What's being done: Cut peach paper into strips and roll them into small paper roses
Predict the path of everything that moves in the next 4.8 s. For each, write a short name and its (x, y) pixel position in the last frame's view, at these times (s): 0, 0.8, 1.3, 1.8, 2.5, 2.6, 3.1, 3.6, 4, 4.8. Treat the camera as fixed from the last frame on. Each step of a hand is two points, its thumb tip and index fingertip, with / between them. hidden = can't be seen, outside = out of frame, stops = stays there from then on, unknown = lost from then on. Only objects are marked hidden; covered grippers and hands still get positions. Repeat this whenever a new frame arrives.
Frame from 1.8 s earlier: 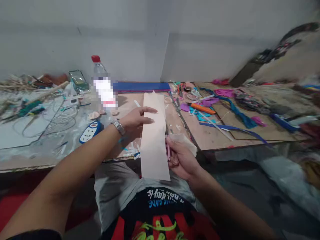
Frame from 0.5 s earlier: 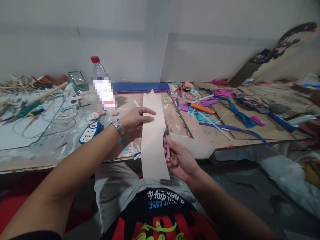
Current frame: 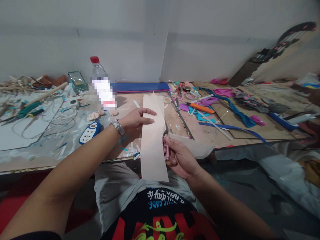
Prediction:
left hand: (155, 122)/(156, 115) (155, 120)/(156, 114) (156, 124)/(158, 113) (156, 124)/(158, 114) (156, 124)/(159, 114) (155, 119)/(158, 112) (155, 121)/(156, 109) (154, 120)/(155, 105) (154, 119)/(154, 104) (154, 120)/(157, 105)
right hand: (164, 137)/(164, 146) (164, 138)/(164, 148) (165, 136)/(165, 146) (164, 137)/(165, 147) (166, 136)/(163, 142) (165, 136)/(161, 142) (162, 136)/(159, 143) (163, 135)/(162, 143) (163, 135)/(160, 141) (163, 131)/(158, 137)

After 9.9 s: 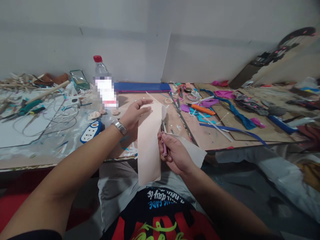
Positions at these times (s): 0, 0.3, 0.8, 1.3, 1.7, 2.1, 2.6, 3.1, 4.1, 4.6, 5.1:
peach paper sheet: (150, 136) (147, 135) (148, 130) (148, 130) (148, 130) (148, 129) (148, 128) (149, 127) (147, 125) (147, 127) (147, 127)
pink thread snips: (164, 140) (163, 147) (162, 141) (162, 140) (162, 140) (162, 139) (162, 138) (162, 136) stops
left hand: (152, 109)/(152, 102) (151, 107)/(152, 101) (149, 110)/(148, 95) (150, 110)/(149, 95) (150, 110)/(149, 95) (151, 111)/(150, 94) (152, 111)/(151, 94) (152, 111)/(152, 94) (150, 105)/(146, 91) (151, 108)/(149, 94) (151, 109)/(150, 95)
right hand: (161, 134)/(158, 139) (160, 141)/(156, 146) (161, 134)/(153, 137) (161, 133)/(155, 138) (160, 134)/(155, 139) (161, 133)/(154, 137) (161, 131)/(155, 137) (162, 130)/(155, 135) (161, 131)/(153, 134) (162, 129)/(152, 132) (161, 131)/(152, 135)

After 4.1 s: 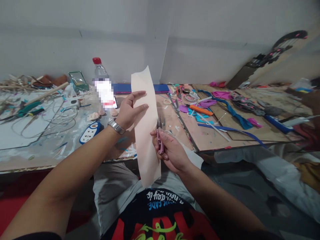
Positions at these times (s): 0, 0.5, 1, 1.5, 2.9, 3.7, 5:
pink thread snips: (159, 137) (159, 134) (159, 136) (159, 136) (161, 132) (161, 132) (160, 129)
left hand: (148, 106)/(145, 92) (149, 109)/(148, 95) (149, 110)/(149, 96) (150, 110)/(149, 96) (152, 112)/(152, 97) (152, 112)/(152, 95) (154, 113)/(150, 88)

